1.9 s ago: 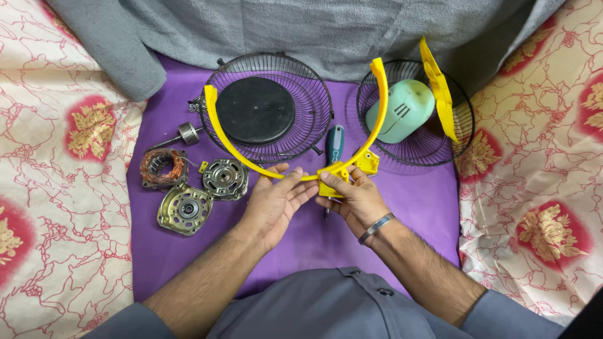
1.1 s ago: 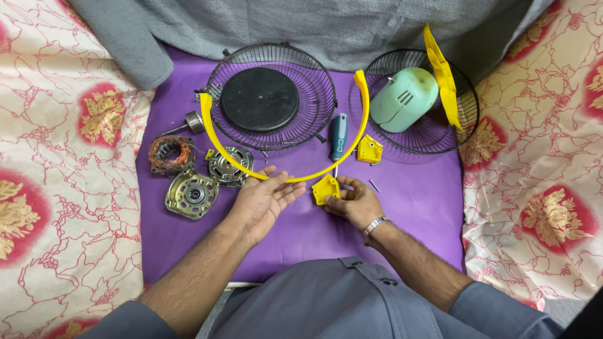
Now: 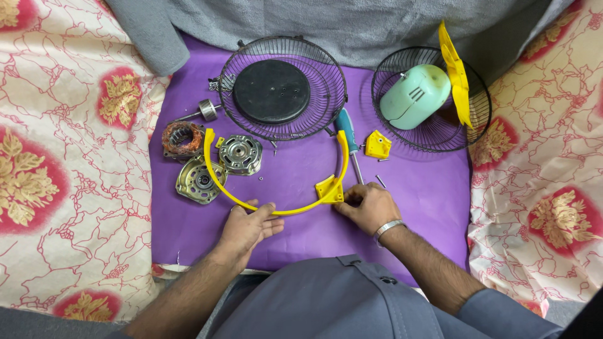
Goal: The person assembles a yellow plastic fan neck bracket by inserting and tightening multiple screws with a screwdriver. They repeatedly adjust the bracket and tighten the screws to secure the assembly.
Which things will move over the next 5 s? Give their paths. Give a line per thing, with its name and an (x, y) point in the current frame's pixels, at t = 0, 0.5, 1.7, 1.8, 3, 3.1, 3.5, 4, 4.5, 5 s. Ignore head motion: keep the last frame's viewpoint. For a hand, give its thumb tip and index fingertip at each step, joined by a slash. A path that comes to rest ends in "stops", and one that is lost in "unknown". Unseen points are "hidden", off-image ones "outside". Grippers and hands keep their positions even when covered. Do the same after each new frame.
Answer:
yellow curved fan bracket: (281, 213) (278, 205) (352, 185) (352, 185) (280, 207) (282, 203) (267, 218) (295, 212) (294, 214) (294, 224)
yellow plastic clamp half: (331, 191) (341, 192) (364, 197) (364, 197) (371, 175) (372, 173) (367, 194) (380, 197) (388, 198) (386, 200)
left hand: (270, 204)/(259, 202) (264, 194)/(239, 190) (351, 214)/(348, 205) (351, 213)/(349, 205) (354, 194)/(353, 168) (354, 192)/(353, 173) (355, 207)/(353, 198) (364, 206)/(354, 194) (380, 204)/(357, 214) (380, 208)/(359, 197)
right hand: (334, 206)/(348, 194) (328, 206)/(344, 177) (359, 212)/(363, 180) (360, 213)/(362, 180) (362, 172)/(359, 164) (363, 170)/(360, 164) (362, 182)/(355, 181) (370, 186)/(371, 183) (374, 185)/(370, 188) (375, 189)/(372, 189)

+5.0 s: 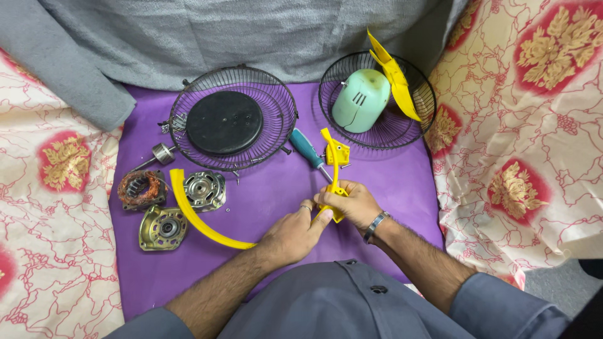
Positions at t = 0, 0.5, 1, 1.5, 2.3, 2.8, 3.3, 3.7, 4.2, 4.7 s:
yellow curved fan bracket: (251, 246) (224, 271) (230, 259) (211, 250) (266, 242) stops
yellow plastic clamp half: (335, 202) (330, 211) (314, 210) (311, 202) stops
yellow plastic clamp half: (339, 154) (339, 154) (339, 154) (339, 154) (338, 150) (324, 190) (321, 194) (316, 196) (315, 200) (313, 202)
left hand: (328, 212)/(311, 205) (320, 230)/(314, 216) (291, 244)/(289, 213) (301, 204)/(299, 187) (298, 206)/(293, 192) (301, 207)/(295, 193) (302, 207)/(299, 199) (301, 205)/(301, 198) (299, 195)/(301, 199) (299, 201)/(302, 191)
right hand: (322, 194)/(322, 194) (315, 199)/(319, 200) (297, 202)/(316, 180) (318, 191)/(309, 175) (334, 159)/(343, 163) (319, 208)/(329, 181) (314, 202)/(331, 188) (310, 209)/(320, 190) (307, 216)/(317, 196) (310, 218)/(315, 201)

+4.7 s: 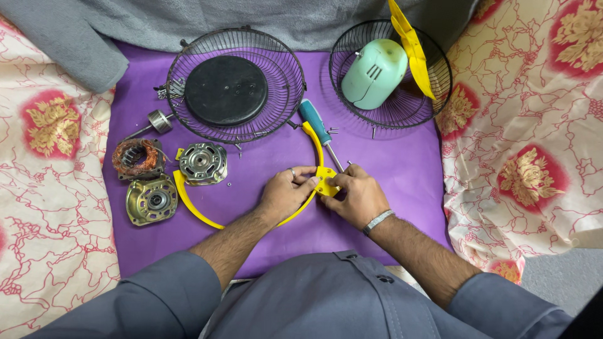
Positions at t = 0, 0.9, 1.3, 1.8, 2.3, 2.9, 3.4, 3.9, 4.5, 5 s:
yellow curved fan bracket: (282, 222) (272, 230) (278, 220) (272, 222) (270, 224) (263, 224) (263, 223) (281, 217) (245, 192) (267, 152)
yellow plastic clamp half: (326, 187) (330, 189) (327, 183) (324, 183) (325, 183) (319, 182) (320, 181) (324, 182) (339, 163) (326, 173)
yellow plastic clamp half: (327, 182) (331, 183) (327, 176) (324, 176) (324, 176) (319, 170) (320, 171) (324, 176) (340, 171) (327, 180)
long silver screw: hidden hidden hidden (354, 164) (354, 165) (317, 175) (322, 174) (340, 170) (338, 165) (336, 161)
left hand: (315, 181)/(317, 171) (316, 182)/(317, 170) (315, 177)/(311, 169) (314, 177)/(310, 168) (313, 177)/(309, 168) (313, 174)/(311, 164) (312, 174)/(310, 166) (315, 177)/(302, 164) (332, 183)/(334, 151) (314, 192)/(323, 183)
right hand: (326, 199)/(333, 183) (324, 197)/(346, 169) (320, 191)/(342, 166) (355, 171)/(355, 157) (352, 165)/(355, 163) (322, 181)/(324, 175) (326, 179)/(328, 173) (340, 169)/(342, 169) (369, 155)/(371, 147) (338, 163)/(341, 161)

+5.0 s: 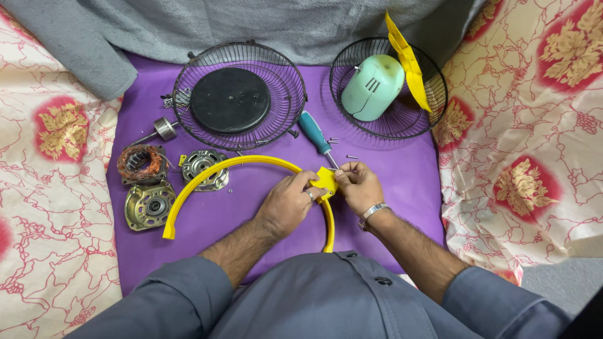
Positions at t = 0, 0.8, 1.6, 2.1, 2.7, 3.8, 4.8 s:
yellow curved fan bracket: (269, 159) (267, 160) (267, 160) (266, 160) (237, 179) (312, 221) (311, 224)
yellow plastic clamp half: (325, 181) (324, 183) (325, 183) (325, 184) (317, 172) (317, 147) (317, 150)
yellow plastic clamp half: (326, 187) (324, 188) (325, 189) (324, 189) (317, 166) (318, 142) (317, 145)
long silver screw: (335, 170) (337, 179) (346, 176) (343, 170) (340, 162) (319, 155) (317, 159)
left hand: (313, 199)/(323, 190) (323, 200)/(312, 165) (324, 206)/(311, 176) (315, 208)/(314, 179) (317, 187)/(307, 161) (299, 134)/(316, 150) (315, 159)/(317, 153)
right hand: (337, 172)/(340, 170) (346, 178)/(348, 176) (352, 173)/(351, 176) (348, 176)/(345, 178) (349, 160)/(343, 165) (325, 158)/(332, 160) (328, 162)/(338, 151)

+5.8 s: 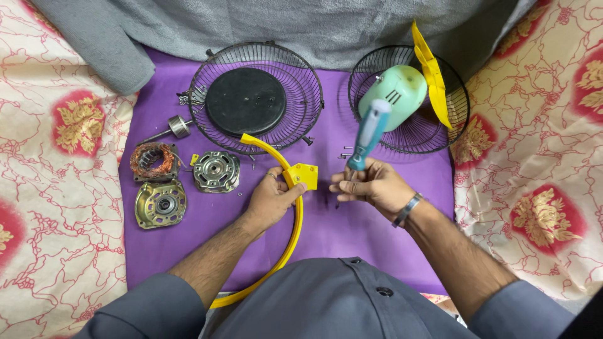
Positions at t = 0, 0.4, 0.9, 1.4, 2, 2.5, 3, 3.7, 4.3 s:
yellow curved fan bracket: (295, 235) (305, 227) (309, 229) stops
yellow plastic clamp half: (303, 180) (317, 178) (329, 179) stops
yellow plastic clamp half: (303, 176) (317, 175) (330, 175) stops
teal-handled screwdriver: (359, 157) (376, 162) (370, 164) (370, 168) (370, 171) (368, 174) (367, 175) (364, 169) (363, 172)
left hand: (302, 187)/(291, 171) (315, 185)/(308, 171) (326, 184)/(315, 164) (325, 183)/(315, 161) (324, 182)/(310, 160) (323, 182)/(313, 161) (323, 183)/(315, 165) (326, 183)/(318, 167) (326, 183)/(319, 167)
right hand: (342, 184)/(349, 178) (369, 162)/(369, 146) (367, 152)/(392, 135) (371, 162)/(398, 137) (376, 168)/(402, 144) (376, 172)/(416, 146) (377, 180)/(410, 159) (371, 171)/(407, 155) (357, 171)/(401, 154)

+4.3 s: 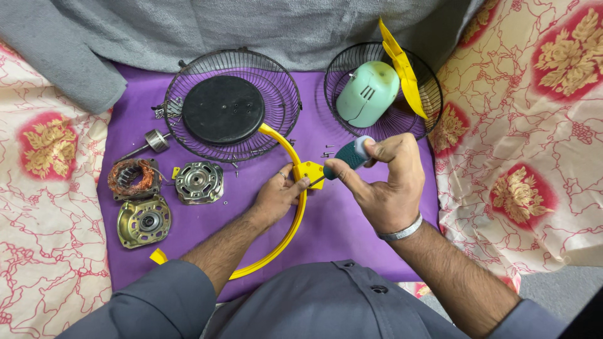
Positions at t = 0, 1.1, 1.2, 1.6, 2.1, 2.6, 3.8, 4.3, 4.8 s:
teal-handled screwdriver: (338, 165) (339, 164) (337, 163) (330, 156) stops
right hand: (333, 164)/(373, 143) (334, 164)/(369, 143) (334, 167)/(367, 146) (335, 162)/(362, 138) (330, 159)/(359, 138) (322, 156)/(358, 132) (334, 151)/(363, 121) (327, 155)/(363, 131) (333, 149)/(367, 122)

